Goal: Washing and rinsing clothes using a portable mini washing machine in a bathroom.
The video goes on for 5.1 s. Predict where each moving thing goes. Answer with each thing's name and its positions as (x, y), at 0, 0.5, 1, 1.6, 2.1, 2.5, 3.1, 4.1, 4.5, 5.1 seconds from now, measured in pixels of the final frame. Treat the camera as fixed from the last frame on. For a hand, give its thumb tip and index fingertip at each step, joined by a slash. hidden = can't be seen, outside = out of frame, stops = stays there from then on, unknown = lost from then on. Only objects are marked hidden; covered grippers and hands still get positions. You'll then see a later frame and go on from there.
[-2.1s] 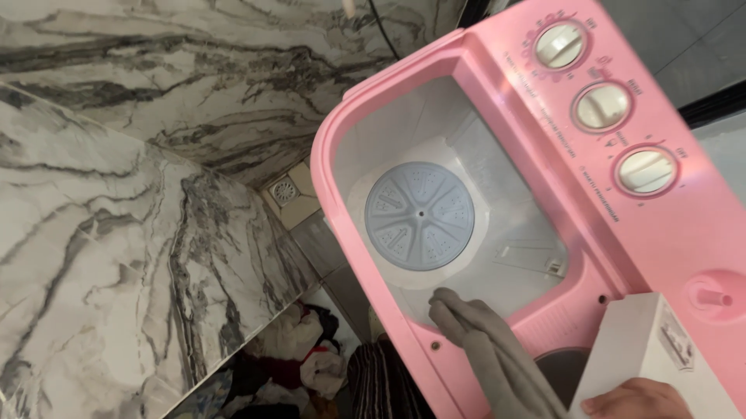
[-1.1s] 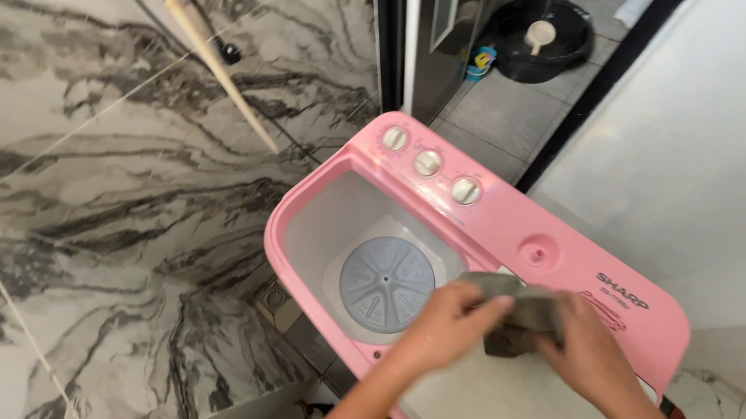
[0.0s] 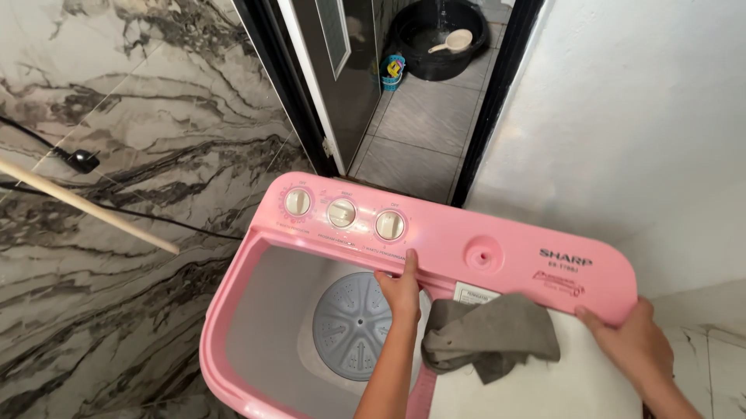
pink twin-tub washing machine: (425, 312) (452, 282) (458, 285) (465, 287) (482, 293) (461, 307) (448, 329) (392, 251) (362, 234) (313, 252)
left hand: (412, 251)/(392, 254) (416, 218)/(385, 250) (330, 276)/(324, 265) (303, 349)/(297, 351) (328, 390)/(322, 390) outside (345, 303)/(356, 314) (278, 263)/(293, 262) (263, 267)/(280, 264) (262, 328)/(242, 360)
right hand: (579, 313)/(637, 308) (577, 230)/(624, 207) unknown

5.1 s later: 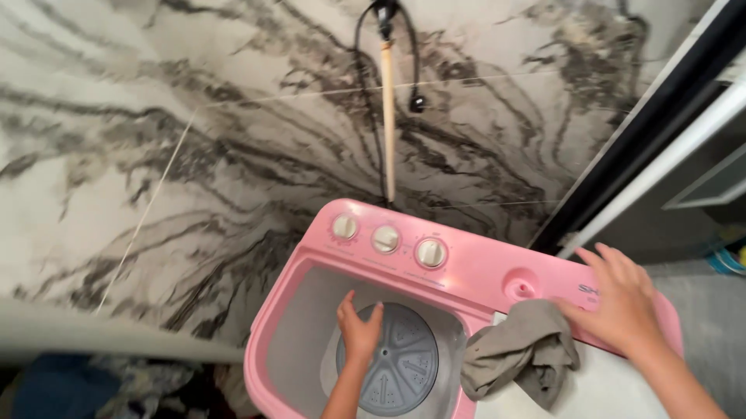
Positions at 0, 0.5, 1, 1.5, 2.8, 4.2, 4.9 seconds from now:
pink twin-tub washing machine: (466, 338) (417, 305) (408, 285) (411, 251) (406, 233) (416, 224) (417, 218)
cream water hose: (388, 122) (388, 122) (388, 122) (388, 122) (408, 103) (417, 107) (417, 107)
left hand: (379, 299)/(349, 290) (313, 251)/(326, 256) (299, 232)/(317, 233) (276, 219)/(295, 220) (385, 180)/(382, 168) (338, 218)/(345, 213) (344, 200)/(352, 198)
right hand: (558, 301)/(584, 250) (435, 292)/(420, 216) (421, 264)/(402, 196) (394, 187)/(393, 143) (416, 151)/(411, 156) (400, 252)/(403, 231) (395, 236)/(400, 223)

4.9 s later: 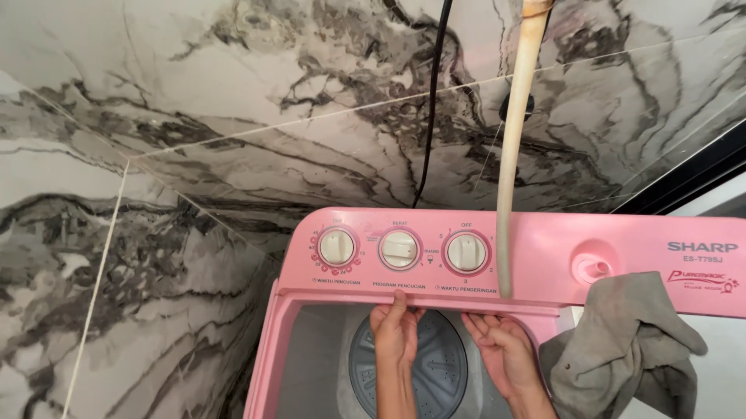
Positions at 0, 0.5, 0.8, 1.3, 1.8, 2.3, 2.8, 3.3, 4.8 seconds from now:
pink twin-tub washing machine: (530, 320) (543, 319) (543, 319) (543, 319) (543, 319) (543, 319) (575, 369) (564, 362) (593, 369)
left hand: (397, 291)/(405, 282) (401, 286)/(405, 282) (423, 283)/(381, 306) (470, 234)/(458, 218) (480, 240)/(474, 222) (478, 338)/(480, 332) (597, 375)/(554, 370) (606, 388)/(539, 357) (410, 377)/(383, 364)
right hand: (487, 339)/(480, 309) (500, 327)/(495, 320) (657, 88)/(660, 53) outside outside (551, 387)/(541, 382) outside outside outside

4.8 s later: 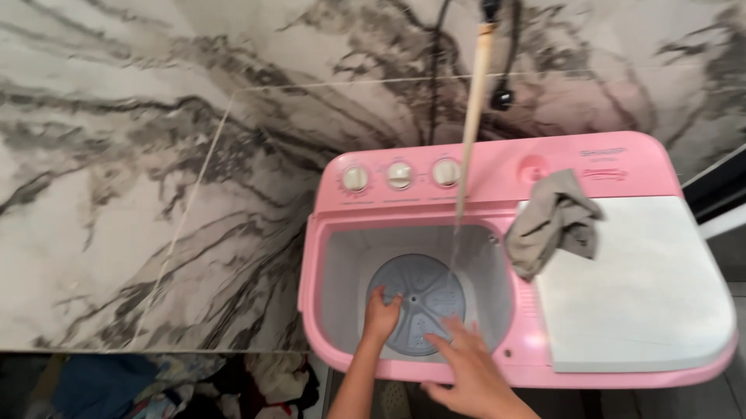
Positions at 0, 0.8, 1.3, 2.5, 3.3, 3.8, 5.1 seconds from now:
pink twin-tub washing machine: (513, 265) (505, 259) (512, 255) (512, 255) (513, 267) (510, 266) (515, 242)
left hand: (400, 292)/(383, 286) (352, 286)/(349, 282) (377, 294)/(376, 289) (524, 311)/(514, 301) (568, 293)/(523, 286) (564, 294)/(525, 285) (438, 248)/(442, 241)
right hand: (437, 371)/(438, 323) (411, 382)/(410, 358) (406, 366)/(406, 335) (669, 256)/(702, 242) (703, 262)/(728, 275) (697, 261)/(723, 276) (477, 234)/(471, 235)

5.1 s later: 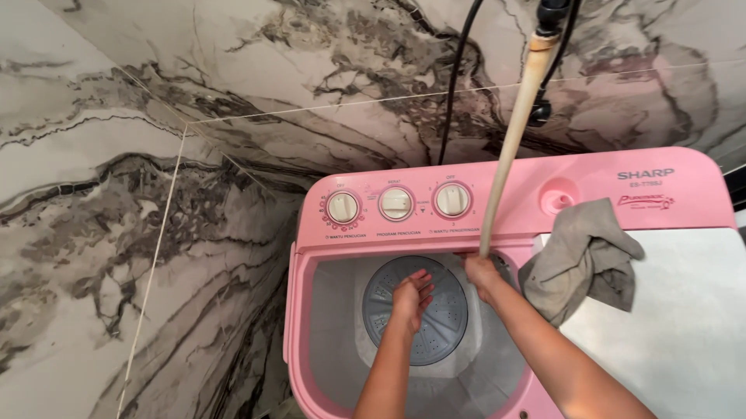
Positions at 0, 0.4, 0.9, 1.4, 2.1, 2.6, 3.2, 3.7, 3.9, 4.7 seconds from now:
left hand: (421, 282)/(424, 271) (416, 293)/(419, 282) (461, 267)/(469, 265) (439, 264)/(451, 259) (418, 274)/(429, 263) (418, 260)/(438, 250) (411, 330)/(406, 337) (446, 260)/(459, 254) (451, 263)/(462, 258) (394, 261)/(405, 258)
right hand: (464, 255)/(457, 256) (468, 265)/(454, 255) (478, 275)/(469, 262) (485, 261)/(470, 256) (464, 265)/(447, 259) (477, 255)/(455, 248) (426, 329)/(436, 336) (478, 260)/(463, 255) (480, 263)/(469, 260) (425, 253)/(410, 253)

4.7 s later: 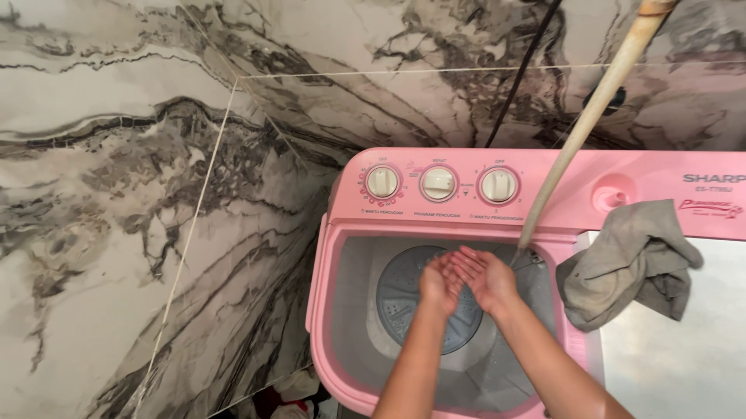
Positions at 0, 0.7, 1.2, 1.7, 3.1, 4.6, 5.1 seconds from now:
grey cloth: (628, 263) (628, 263) (608, 275) outside stops
left hand: (438, 257)/(450, 255) (502, 266)/(502, 275) (522, 283)/(520, 269) (558, 233)/(557, 226) (431, 229)/(432, 225) (427, 384)/(422, 381) (434, 393)/(421, 383)
right hand: (474, 252)/(457, 250) (534, 305)/(528, 292) (610, 271)/(634, 240) (712, 218)/(729, 187) (450, 192)/(448, 185) (519, 405)/(529, 415) (522, 409)/(533, 417)

